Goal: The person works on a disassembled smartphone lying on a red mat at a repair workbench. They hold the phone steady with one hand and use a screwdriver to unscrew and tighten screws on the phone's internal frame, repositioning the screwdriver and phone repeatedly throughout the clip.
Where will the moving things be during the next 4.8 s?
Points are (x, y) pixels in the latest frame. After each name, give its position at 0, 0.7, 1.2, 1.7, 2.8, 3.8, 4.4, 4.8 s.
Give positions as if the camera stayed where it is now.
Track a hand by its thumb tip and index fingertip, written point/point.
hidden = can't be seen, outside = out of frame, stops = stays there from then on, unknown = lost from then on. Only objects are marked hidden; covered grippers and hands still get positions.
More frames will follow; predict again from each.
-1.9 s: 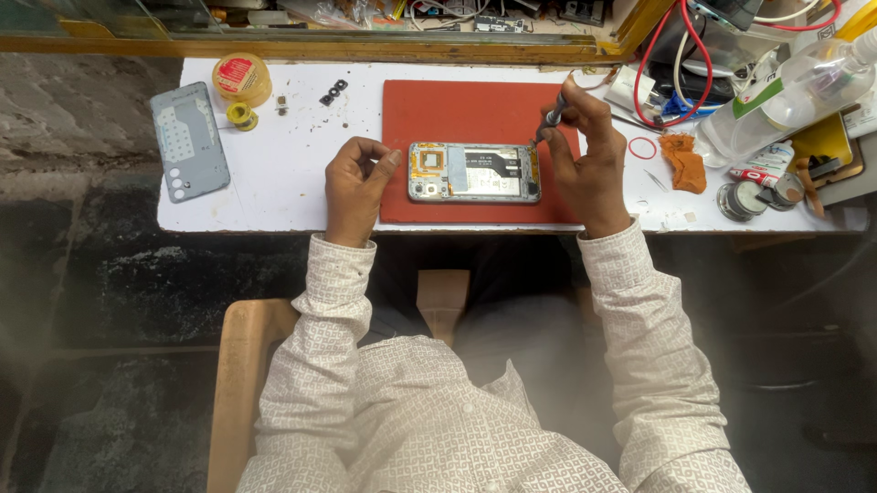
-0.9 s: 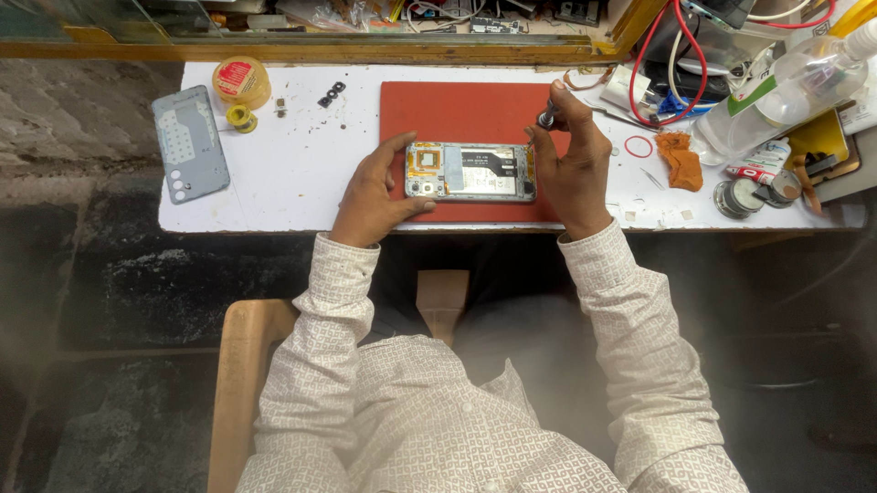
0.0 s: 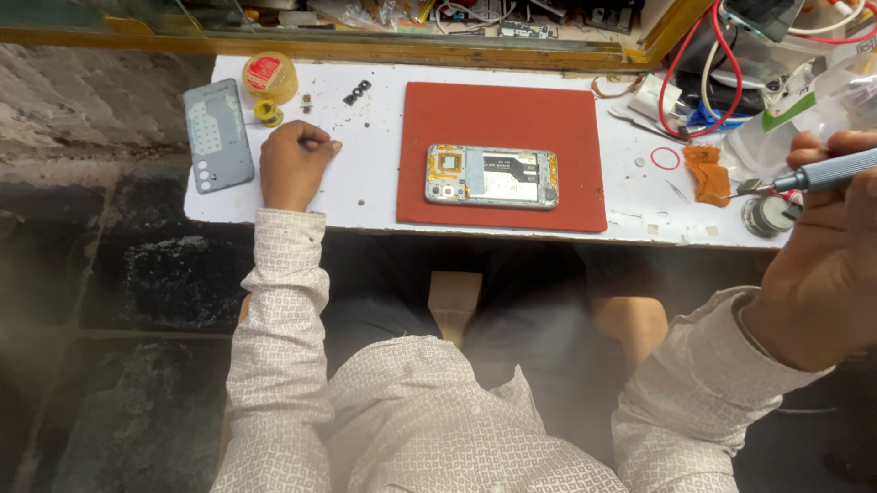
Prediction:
gray precision screwdriver: (829, 171) (831, 227) (840, 236) (797, 218) (574, 211) (545, 203) (523, 183) (479, 176)
tiny screw: hidden hidden hidden hidden (496, 243) (480, 222) (456, 204) (445, 198)
left hand: (336, 147)/(323, 145) (340, 130)/(331, 131) (359, 116)/(346, 118) (323, 103)/(304, 99) (493, 254)/(471, 232) (475, 229)/(453, 219) (445, 207)/(434, 199) (403, 170)/(392, 175)
right hand: (819, 193)/(866, 159) (865, 250)/(835, 226) (866, 265)/(842, 258) (805, 226)/(838, 191) (559, 229)/(639, 169) (527, 225)/(602, 178) (507, 198)/(577, 155) (470, 191)/(503, 140)

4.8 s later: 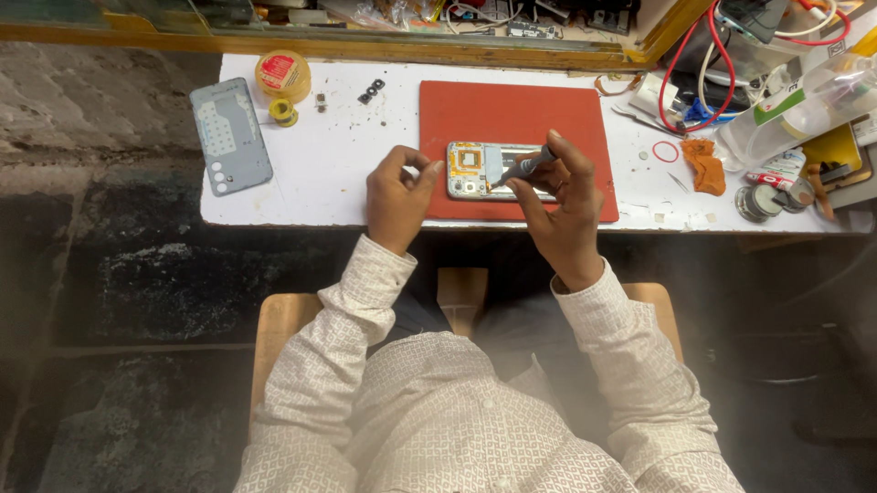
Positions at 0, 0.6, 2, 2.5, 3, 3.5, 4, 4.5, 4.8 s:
gray precision screwdriver: (523, 167) (519, 168) (494, 162) (502, 162) (495, 163) (495, 167) (558, 166) (564, 168) (588, 143)
left hand: (437, 165)/(425, 169) (443, 164)/(428, 172) (440, 170)/(424, 177) (440, 169)/(424, 176) (440, 171)/(425, 178) (439, 172)/(424, 179) (490, 228)/(478, 175) (488, 225)/(475, 172) (367, 137)/(356, 124)
right hand: (512, 181)/(552, 132) (507, 183)/(540, 135) (487, 175)/(502, 130) (488, 177)/(508, 128) (490, 179)/(501, 128) (487, 180)/(502, 136) (539, 181)/(593, 137) (546, 180)/(607, 140) (576, 148)/(638, 118)

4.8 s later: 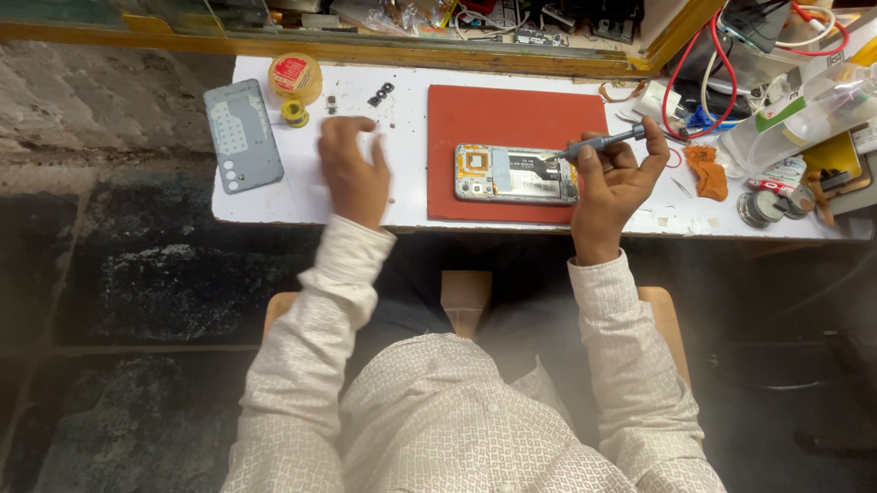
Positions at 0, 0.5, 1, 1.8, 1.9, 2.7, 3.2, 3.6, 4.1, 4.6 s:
gray precision screwdriver: (596, 144) (596, 144) (595, 146) (598, 149) (599, 149) (498, 139) (491, 141) (488, 143) (511, 133) (532, 122)
tiny screw: hidden hidden hidden (393, 130) (401, 135) (435, 155) (436, 155) (433, 149) (462, 143) (492, 147)
left hand: (380, 137)/(370, 123) (367, 127)/(358, 113) (374, 118)/(364, 118) (392, 130)/(371, 127) (400, 136)/(378, 132) (430, 155)/(408, 150) (430, 153)/(410, 151) (427, 148)/(407, 146) (423, 145)/(405, 145) (406, 140)/(396, 141)
right hand: (584, 149)/(645, 120) (583, 150)/(643, 125) (580, 152)/(641, 126) (584, 155)/(648, 131) (583, 155)/(648, 132) (485, 148)/(543, 115) (479, 150)/(534, 120) (476, 151)/(531, 126) (498, 139)/(553, 112) (518, 129)/(563, 91)

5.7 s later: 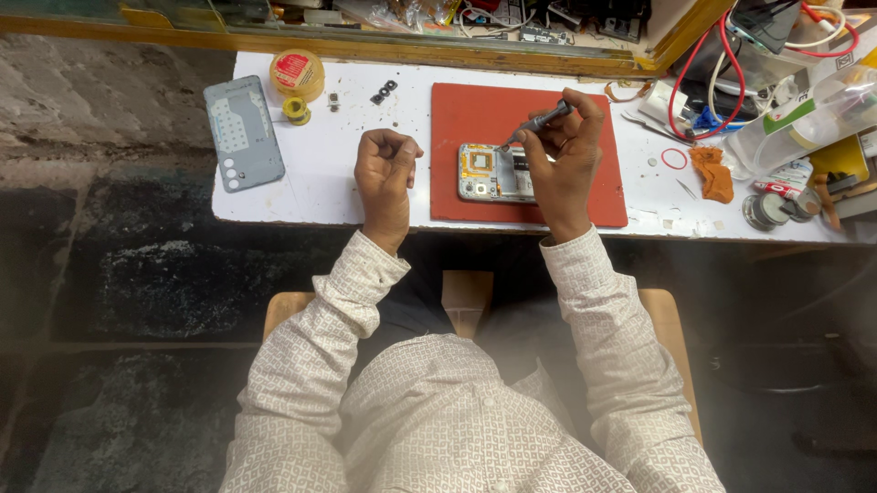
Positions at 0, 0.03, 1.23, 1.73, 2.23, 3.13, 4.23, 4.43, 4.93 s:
gray precision screwdriver: (537, 123) (537, 123) (545, 129) (544, 129) (544, 129) (547, 129) (511, 118) stops
left hand: (414, 139)/(403, 141) (414, 139)/(404, 141) (435, 148)/(430, 143) stops
right hand: (523, 132)/(564, 94) (523, 132)/(564, 94) (543, 122)/(578, 105) (542, 121)/(578, 103) (542, 122)/(578, 103) (542, 123)/(583, 99) (509, 134)/(524, 81) (507, 131)/(521, 77) (505, 130)/(517, 81)

